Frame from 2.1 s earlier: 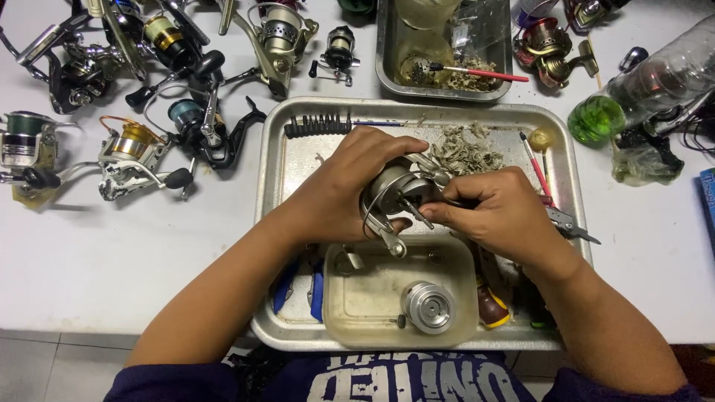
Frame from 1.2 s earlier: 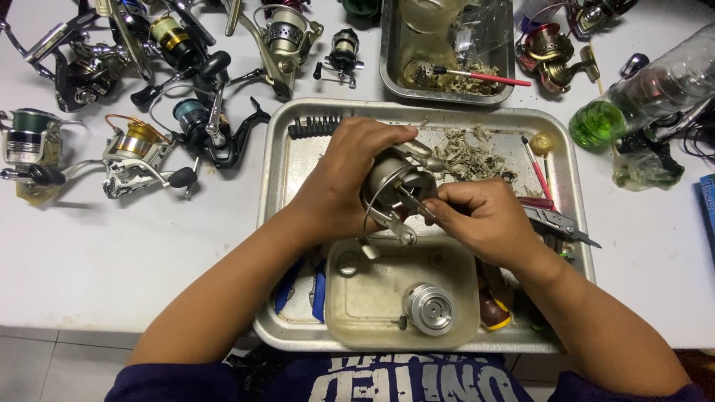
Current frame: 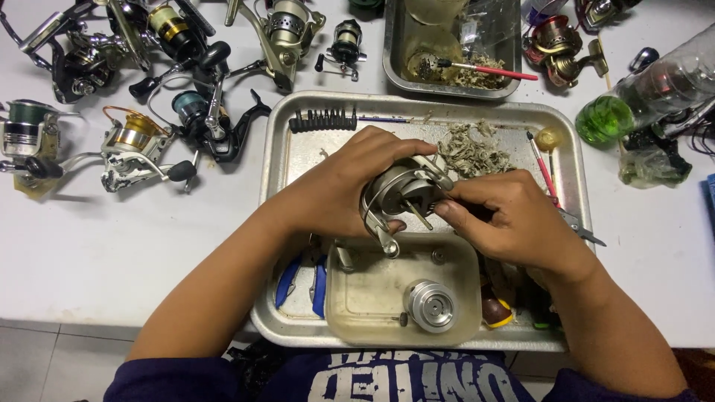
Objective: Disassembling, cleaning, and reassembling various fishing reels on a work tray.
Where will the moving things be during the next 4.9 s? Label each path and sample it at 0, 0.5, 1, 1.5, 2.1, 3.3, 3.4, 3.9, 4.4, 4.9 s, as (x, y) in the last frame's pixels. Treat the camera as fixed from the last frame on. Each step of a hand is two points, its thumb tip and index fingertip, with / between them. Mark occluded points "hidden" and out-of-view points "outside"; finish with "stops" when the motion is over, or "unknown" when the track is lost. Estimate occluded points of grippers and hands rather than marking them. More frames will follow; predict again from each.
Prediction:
adjustable wrench multi-tool: (566, 220) (549, 217) (551, 218) (567, 221) (559, 219) (555, 220) (556, 220) (548, 218) (544, 217) (554, 219)
left hand: (405, 230)/(432, 151) (414, 207)/(411, 127) (407, 203)/(406, 128) (403, 229)/(430, 153) (391, 250)/(432, 166) (388, 236)/(424, 168) (386, 234)/(426, 165) (387, 215)/(425, 148) (393, 204)/(416, 134) (404, 206)/(417, 135)
right hand: (438, 208)/(461, 223) (426, 202)/(424, 209) (434, 200)/(450, 222) (441, 206)/(440, 208) (426, 217)/(465, 229) (425, 220)/(452, 239) (423, 220)/(451, 239) (424, 210)/(441, 232) (423, 206)/(439, 228) (423, 208)/(445, 226)

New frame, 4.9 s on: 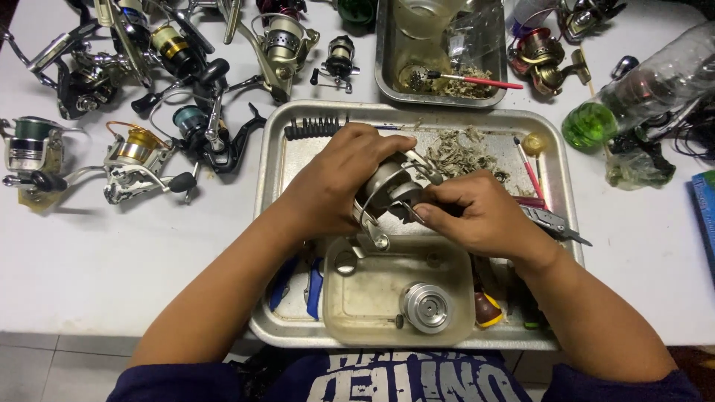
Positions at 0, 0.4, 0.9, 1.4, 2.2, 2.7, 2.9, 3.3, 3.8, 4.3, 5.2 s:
champagne-silver spinning reel body: (388, 188) (348, 151) (305, 100) (312, 110) (376, 128) (427, 124) (420, 121) (435, 128) (434, 118) (441, 124) (451, 98)
adjustable wrench multi-tool: (541, 219) (461, 155) (497, 160) (473, 174) (513, 191) stops
left hand: (398, 210)/(407, 142) (369, 171)/(364, 105) (331, 104)/(328, 97) (318, 94)/(344, 94) (342, 122)/(361, 97) (391, 200)/(405, 153) (411, 178)/(442, 160) (297, 138)/(273, 120) (427, 181)/(438, 176) (372, 164)/(397, 132) (437, 142)/(483, 130)
right hand: (416, 211)/(438, 228) (475, 171)/(468, 185) (496, 180)/(503, 152) (474, 184)/(479, 172) (458, 122)/(446, 124) (528, 111)/(508, 107) (528, 118)/(505, 113) (558, 108)/(533, 104) (559, 100)/(535, 96) (568, 104)/(544, 99) (545, 111)/(519, 102)

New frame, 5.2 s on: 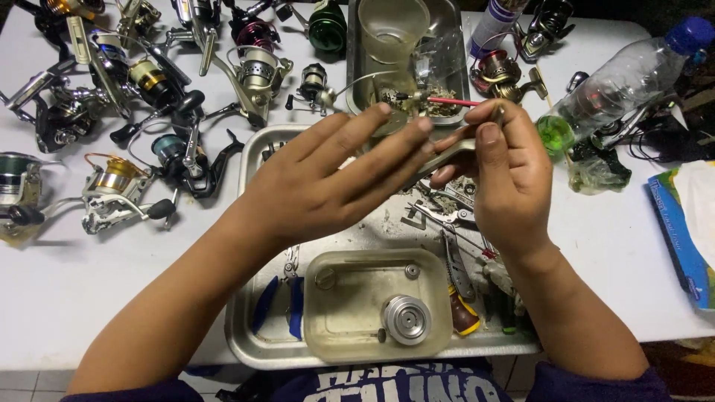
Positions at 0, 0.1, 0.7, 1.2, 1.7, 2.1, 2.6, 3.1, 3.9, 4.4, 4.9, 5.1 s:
champagne-silver spinning reel body: (404, 121) (393, 117) (411, 167) (417, 127) (437, 116) (429, 116) (419, 119) (407, 101) (425, 133) (435, 120) (441, 118) (426, 113)
left hand: (393, 162)/(431, 149) (426, 171)/(457, 147) (420, 111)/(410, 113) (229, 174)/(180, 165) (222, 162)/(182, 169) (246, 164)/(231, 181) (361, 197)/(363, 176) (422, 158)/(452, 125) (365, 112)/(433, 129) (219, 153)/(182, 149) (215, 148)/(181, 150) (251, 158)/(233, 143)
right hand: (487, 130)/(466, 122) (477, 132)/(458, 128) (473, 133)/(458, 124) (515, 105)/(495, 105) (545, 92)/(526, 92) (537, 95)/(519, 91) (523, 103)/(506, 98) (508, 113)/(492, 108) (516, 108)/(498, 105) (542, 99)/(524, 95) stops

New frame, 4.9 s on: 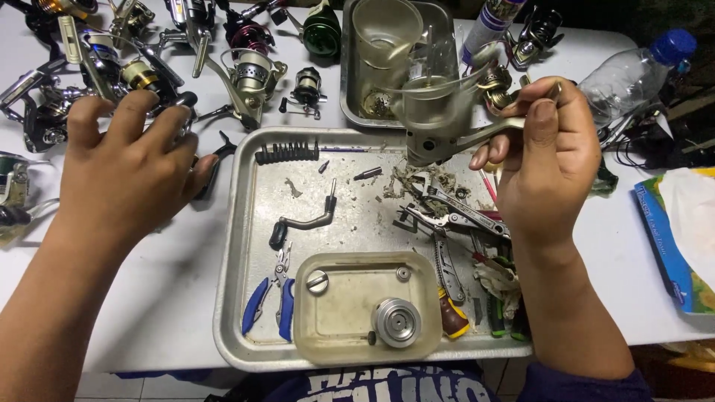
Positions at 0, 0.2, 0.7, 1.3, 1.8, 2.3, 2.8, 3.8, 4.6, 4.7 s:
champagne-silver spinning reel body: (436, 123) (421, 118) (296, 135) (208, 142) (244, 138) (232, 126) (293, 159) (295, 157) (283, 160) (285, 159)
reel crank handle with black knob: (307, 223) (307, 223) (307, 223) (307, 223) (299, 226) (396, 163) (388, 141) (368, 170) (332, 169) (312, 161)
left hand: (210, 150)/(176, 151) (247, 160)/(229, 145) (316, 188)/(332, 133) (177, 126)/(182, 119) (221, 130)/(233, 119) (213, 127)/(258, 117) (278, 157)/(313, 144) (284, 165)/(296, 146) (307, 202)/(295, 141) (305, 200)/(311, 147)
right hand: (543, 103)/(524, 99) (538, 106)/(521, 101) (397, 109)/(389, 104) (340, 141)/(328, 124) (332, 221)/(320, 211) (404, 174)/(398, 168) (351, 183)/(358, 164) (340, 200)/(336, 182) (321, 205)/(311, 167) (306, 202)/(296, 153)

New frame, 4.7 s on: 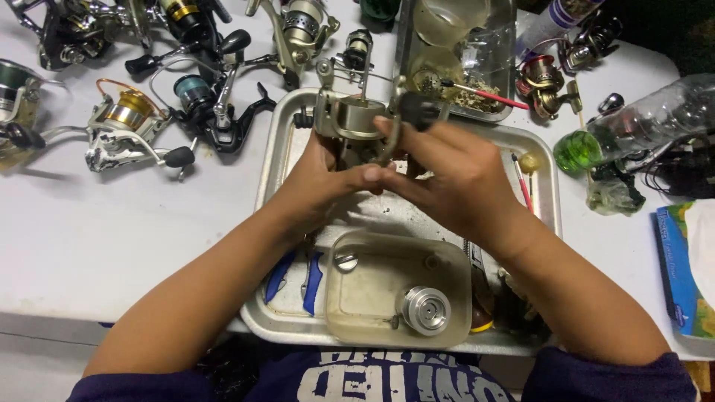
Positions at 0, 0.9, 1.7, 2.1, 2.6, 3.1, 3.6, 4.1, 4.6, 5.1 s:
champagne-silver spinning reel body: (357, 125) (364, 129) (333, 95) (329, 113) (331, 120) (338, 134) (338, 134) (343, 121) (365, 139) (369, 145)
reel crank handle with black knob: (397, 132) (309, 118) (261, 106) (238, 107) (242, 108) (249, 115) (253, 114) (257, 116) (279, 152) (290, 169)
left hand: (383, 173)/(378, 116) (357, 174)/(372, 111) (334, 115)/(340, 112) (316, 117)/(339, 99) (320, 113)/(357, 104) (330, 118)/(363, 109) (331, 122)/(362, 106) (330, 128)/(355, 103) (373, 162)/(358, 105) (379, 177)/(365, 116)
right hand: (373, 176)/(381, 120) (444, 137)/(428, 100) (368, 129)/(355, 122) (412, 151)/(420, 107) (480, 181)/(484, 133) (460, 260)/(461, 246) (415, 347)/(393, 331) (391, 331)/(397, 327) (399, 313)/(399, 300) (422, 300)/(419, 291)

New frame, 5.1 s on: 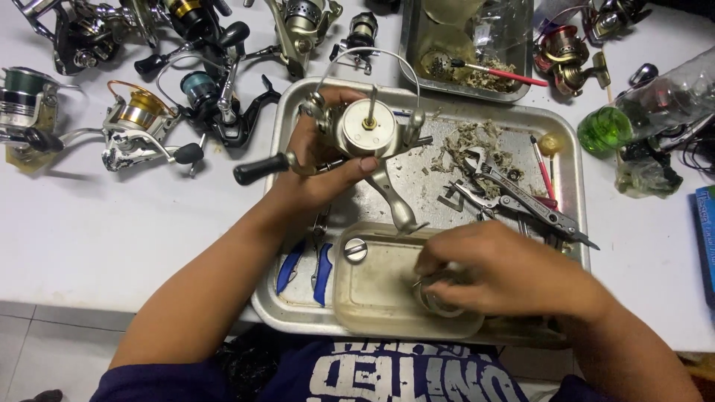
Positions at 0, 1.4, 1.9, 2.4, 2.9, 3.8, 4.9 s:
champagne-silver spinning reel body: (366, 136) (390, 160) (331, 119) (333, 133) (341, 138) (352, 141) (357, 139)
reel crank handle with black knob: (290, 163) (338, 213) (250, 124) (249, 119) (257, 126) (261, 133) (266, 133)
small dark handle screw cap: hidden (432, 90) (422, 119) (412, 147) (384, 165) (390, 164) (391, 164)
left hand: (378, 168)/(362, 106) (389, 189)/(385, 130) (332, 127)/(349, 90) (321, 133)/(353, 96) (334, 141)/(350, 95) (342, 153)/(346, 98) (348, 149)/(355, 96)
right hand: (428, 293)/(425, 284) (431, 97)/(473, 107) (468, 108)/(466, 117) (405, 168)/(402, 133) (382, 176)/(386, 147) (395, 182)/(399, 149) (400, 169)/(396, 146)

